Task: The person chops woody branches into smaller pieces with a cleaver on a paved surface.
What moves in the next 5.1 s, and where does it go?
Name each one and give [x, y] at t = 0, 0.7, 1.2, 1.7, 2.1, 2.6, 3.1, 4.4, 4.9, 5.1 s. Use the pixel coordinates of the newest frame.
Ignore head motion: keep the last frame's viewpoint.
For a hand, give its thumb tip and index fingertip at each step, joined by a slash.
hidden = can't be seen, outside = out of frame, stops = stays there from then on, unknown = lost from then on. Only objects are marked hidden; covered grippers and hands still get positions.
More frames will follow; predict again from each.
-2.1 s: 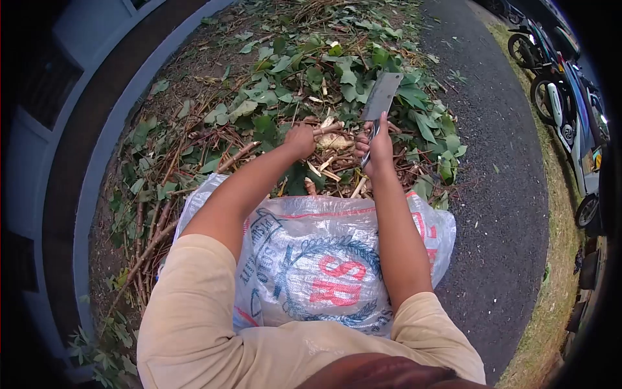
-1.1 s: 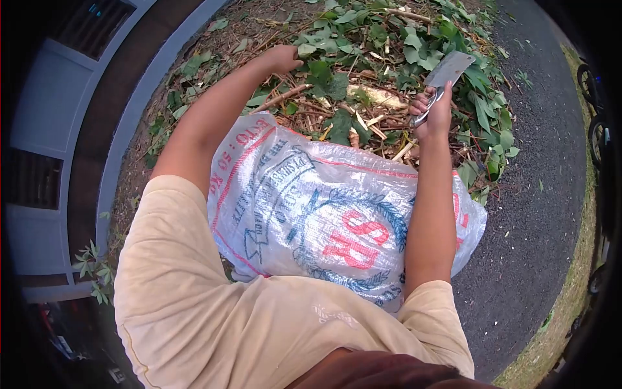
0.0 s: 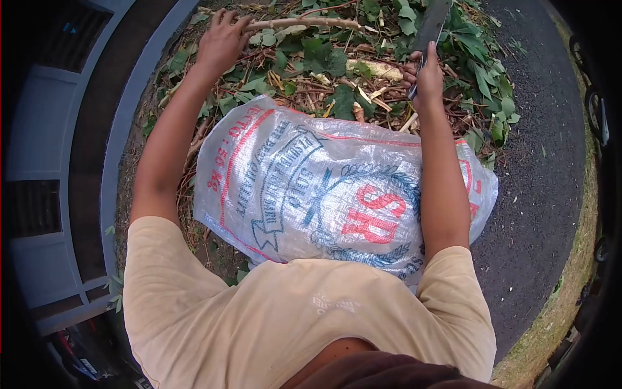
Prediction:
steel cleaver: [431, 29] [373, 48] [355, 52] [376, 57] [376, 52] [372, 55] [373, 53] [373, 64] [366, 63] [399, 27]
forked woody branch: [292, 22] [350, 64] [358, 69] [347, 67] [336, 63] [344, 62] [338, 65] [332, 68] [324, 69] [326, 68]
left hand: [249, 34]/[249, 18] [324, 72]/[319, 63] [329, 74]/[322, 68] [318, 70]/[311, 55] [298, 80]/[292, 77] [309, 73]/[295, 75] [308, 73]/[293, 78] stops
right hand: [433, 44]/[414, 57] [381, 67]/[381, 86] [365, 72]/[373, 85] [386, 69]/[381, 86] [384, 66]/[379, 82] [380, 67]/[377, 82] [379, 68]/[377, 87] [391, 61]/[377, 76] [379, 68]/[372, 87] [404, 45]/[385, 58]

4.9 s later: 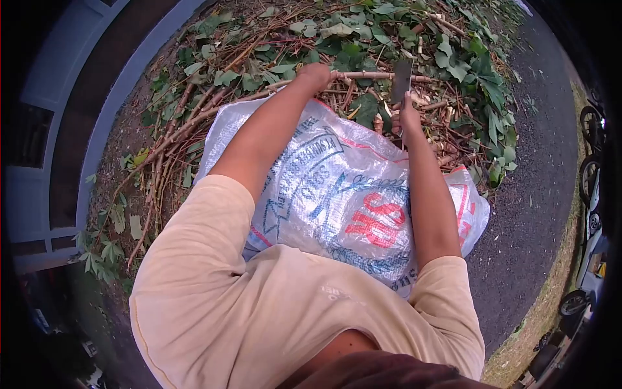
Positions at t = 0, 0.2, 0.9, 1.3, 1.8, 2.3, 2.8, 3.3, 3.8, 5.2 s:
steel cleaver: [400, 83] [443, 61] [472, 21] [400, 65] [395, 73] [396, 77] [448, 49] [404, 85] [424, 56] [396, 94]
forked woody branch: [352, 75] [354, 74] [351, 74] [348, 75] [348, 76] [352, 77] [357, 74] [347, 74] [347, 73] [320, 24]
left hand: [341, 76]/[322, 79] [340, 76]/[323, 77] [328, 81]/[324, 77] [333, 82]/[325, 75] [333, 80]/[324, 74] [338, 77]/[323, 73] [339, 77]/[326, 74] [330, 75]/[318, 73] [328, 76]/[320, 72] [313, 32]/[297, 42]
right hand: [411, 91]/[399, 106] [442, 79]/[421, 84] [452, 61]/[436, 67] [409, 80]/[398, 95] [405, 83]/[395, 99] [404, 88]/[395, 104] [430, 75]/[417, 83] [417, 88]/[404, 95] [410, 88]/[402, 96] [413, 102]/[421, 109]

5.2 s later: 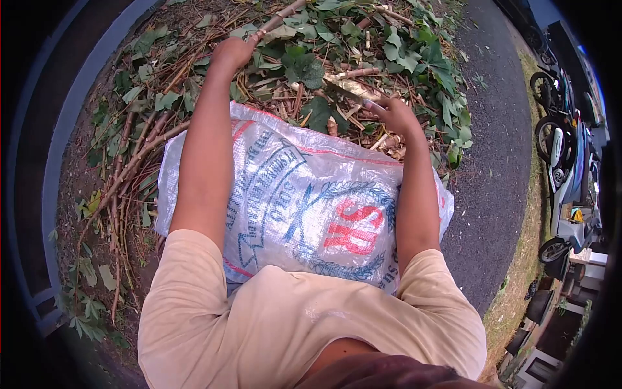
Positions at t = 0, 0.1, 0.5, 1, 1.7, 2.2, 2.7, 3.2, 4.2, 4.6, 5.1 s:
steel cleaver: [350, 95] [354, 88] [373, 80] [398, 66] [355, 75] [359, 46] [377, 48] [370, 60] [364, 91] [392, 55] [364, 73]
forked woody branch: [264, 29] [268, 23] [293, 25] [303, 32] [318, 69] [320, 60] [329, 54] [359, 66] [334, 54] [319, 46] [329, 56]
left hand: [258, 39]/[240, 51] [257, 39]/[242, 52] [276, 41]/[265, 48] [284, 51]/[274, 52] [305, 78]/[300, 76] [310, 63]/[311, 58] [313, 53]/[311, 53] [356, 59]/[361, 36] [322, 13]/[326, 31] [252, 19]/[274, 30] [303, 28]/[309, 39]
right hand: [369, 102]/[377, 106] [376, 98]/[383, 103] [391, 98]/[395, 101] [402, 86]/[402, 93] [363, 98]/[364, 104] [372, 85]/[375, 82] [383, 78]/[383, 77] [382, 85]/[381, 95] [373, 98]/[376, 106] [398, 82]/[387, 89] [370, 92]/[367, 104]

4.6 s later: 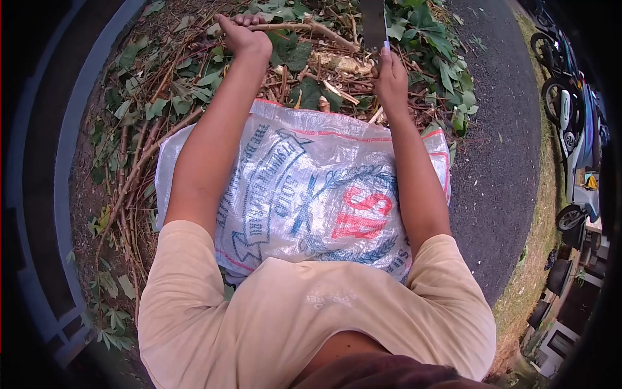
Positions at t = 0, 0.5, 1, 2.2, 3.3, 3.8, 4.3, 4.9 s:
steel cleaver: [374, 23] [349, 46] [361, 26] [385, 32] [386, 35] [372, 41] [343, 47] [327, 60]
forked woody branch: [294, 26] [305, 34] [303, 41] [308, 49] hidden hidden hidden hidden
short cut stem piece: [285, 82] [285, 82] [285, 82] [285, 82] [265, 52] hidden hidden hidden
left hand: [218, 14]/[243, 20] [271, 11]/[281, 21] [280, 13]/[285, 29] [283, 27]/[284, 32] [263, 67]/[253, 62] outside [156, 129]/[143, 107] [137, 136]/[127, 127]
right hand: [385, 51]/[375, 59] [358, 66]/[357, 78] [374, 50]/[361, 60] [395, 51]/[382, 59] [393, 50]/[381, 58] [382, 55]/[371, 65] [360, 61]/[355, 73] [346, 72]/[343, 85]

